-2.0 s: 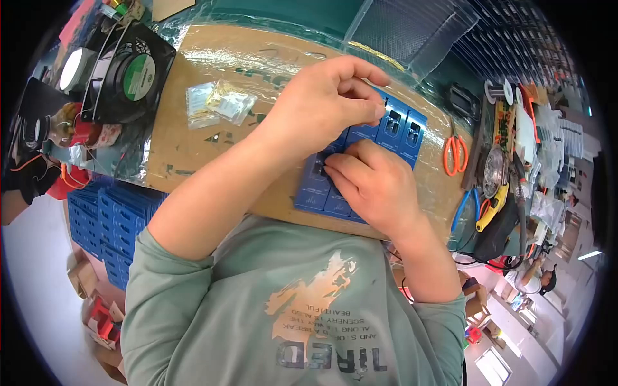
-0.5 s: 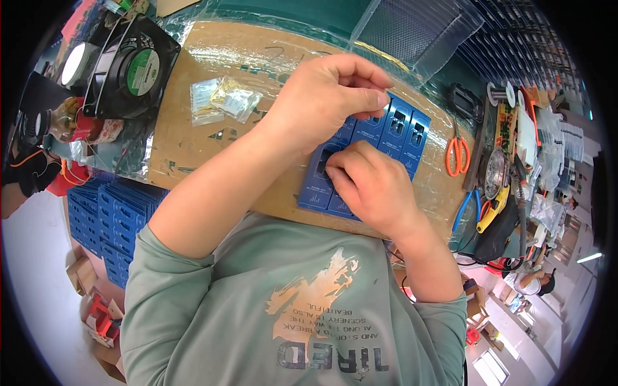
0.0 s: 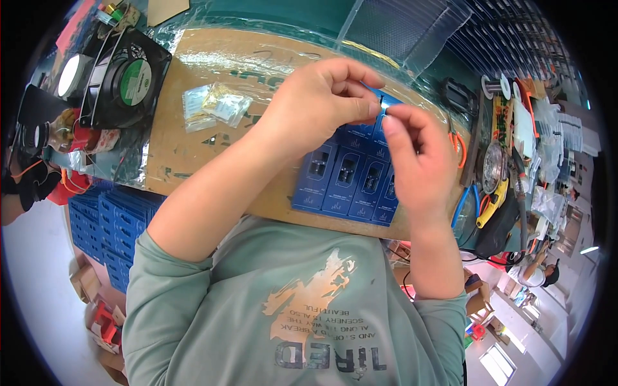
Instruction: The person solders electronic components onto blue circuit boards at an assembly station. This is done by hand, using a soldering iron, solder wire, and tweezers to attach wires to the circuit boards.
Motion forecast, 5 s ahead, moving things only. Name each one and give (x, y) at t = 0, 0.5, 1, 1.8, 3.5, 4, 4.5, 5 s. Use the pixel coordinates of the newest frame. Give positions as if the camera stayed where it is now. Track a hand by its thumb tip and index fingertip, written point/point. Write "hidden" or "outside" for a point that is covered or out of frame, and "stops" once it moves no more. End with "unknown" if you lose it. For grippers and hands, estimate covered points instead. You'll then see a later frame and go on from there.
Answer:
left hand: (377, 103)/(373, 83) (374, 120)/(376, 97) (366, 85)/(365, 70) unknown
right hand: (378, 126)/(382, 116) (384, 113)/(381, 113) (345, 160)/(338, 154) (330, 162)/(319, 151) (407, 178)/(410, 171) stops

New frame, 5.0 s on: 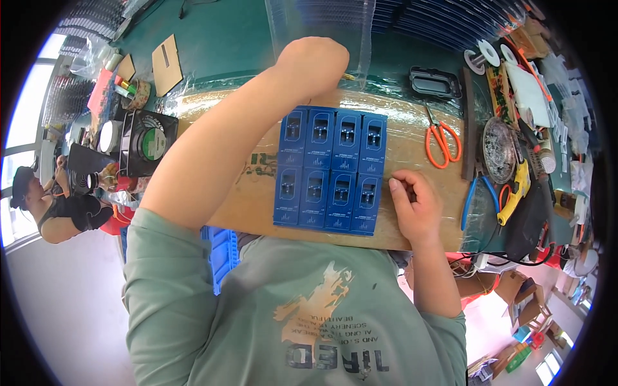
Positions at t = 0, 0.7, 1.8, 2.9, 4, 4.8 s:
left hand: (330, 69)/(329, 67) (331, 65)/(332, 62) (341, 229)/(342, 223) unknown
right hand: (393, 182)/(397, 177) (394, 182)/(396, 176) (355, 220)/(361, 217) (387, 191)/(391, 188) stops

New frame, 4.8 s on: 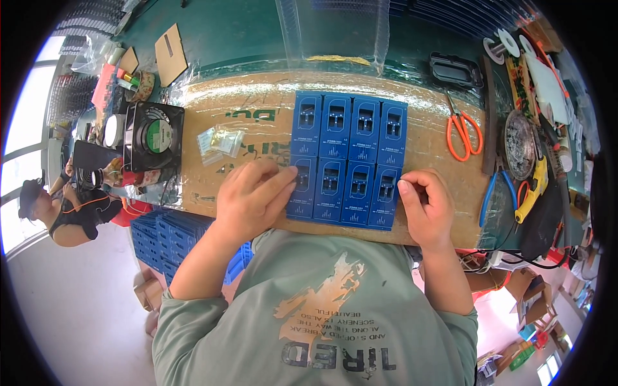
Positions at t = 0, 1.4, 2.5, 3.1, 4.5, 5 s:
left hand: (287, 186)/(294, 173) (293, 122)/(296, 113) (358, 52)/(356, 51) (297, 138)/(306, 130) (278, 175)/(277, 167) (285, 180)/(286, 174)

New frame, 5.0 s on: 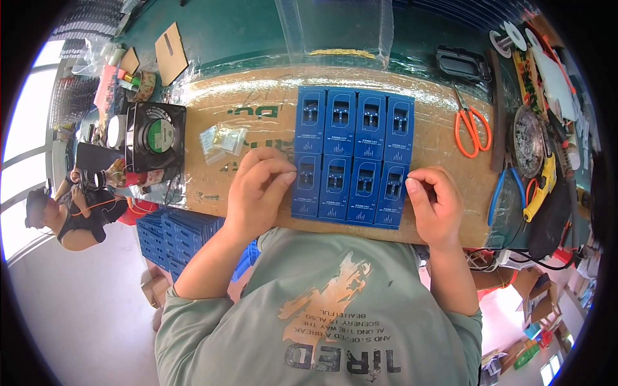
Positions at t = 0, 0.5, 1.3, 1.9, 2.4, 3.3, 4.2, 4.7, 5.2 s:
clear plastic tray: (337, 27) (337, 27) (337, 27) (337, 27) (337, 27) (337, 27) (233, 32) (242, 40) (241, 40)
left hand: (289, 178)/(290, 172) (293, 180)/(293, 174) (294, 180)/(298, 172) (289, 183)/(297, 170) (291, 187)/(299, 170) (347, 171)/(349, 129) (213, 59)/(208, 68) (214, 61)/(194, 62) (229, 143)/(215, 128)

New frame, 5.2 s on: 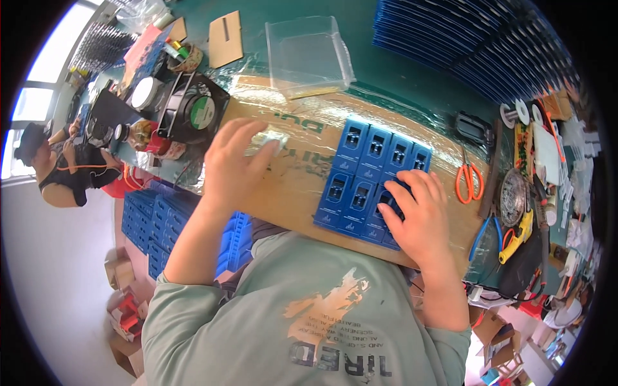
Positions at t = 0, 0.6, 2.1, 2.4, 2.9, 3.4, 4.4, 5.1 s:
gray-handled soldering iron: (539, 220) (539, 220) (539, 220) (539, 220) (539, 220) (539, 248) (529, 262) (494, 231)
thin solder wire: hidden hidden (371, 220) (388, 221) (325, 162) (329, 156) (322, 157) (354, 154)
left hand: (271, 144)/(262, 126) (173, 161)/(165, 161) (352, 251)/(367, 237) (375, 237)/(390, 219) (320, 165)/(319, 163) (323, 159)/(322, 158) (314, 154)/(311, 153) (340, 157)/(338, 149)
right hand: (386, 208)/(393, 187) (417, 210)/(423, 193) (386, 228)/(387, 221) (393, 230)/(393, 223) (506, 232)/(503, 229) (543, 246)/(541, 242) (533, 265)/(532, 262) (492, 237)/(499, 226)

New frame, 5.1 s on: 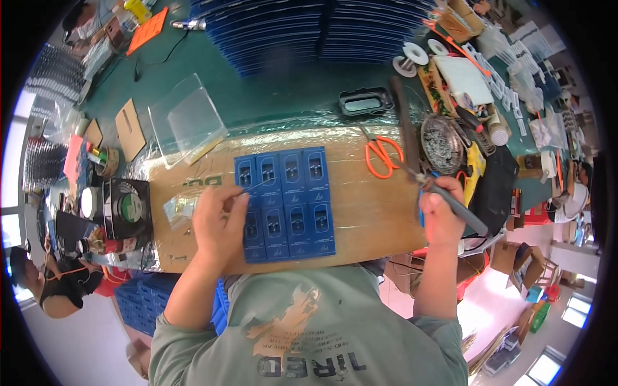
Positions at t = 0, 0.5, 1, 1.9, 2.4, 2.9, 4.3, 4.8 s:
gray-handled soldering iron: (433, 188) (416, 186) (462, 188) (454, 187) (450, 183) (452, 182) (458, 186) (466, 184)
right hand: (433, 195)/(437, 180) (416, 186)/(418, 177) (453, 183)/(462, 181) (446, 185)/(456, 183) (442, 182)/(451, 179) (444, 180)/(452, 178) (452, 191)/(458, 182) (459, 183)/(465, 179)

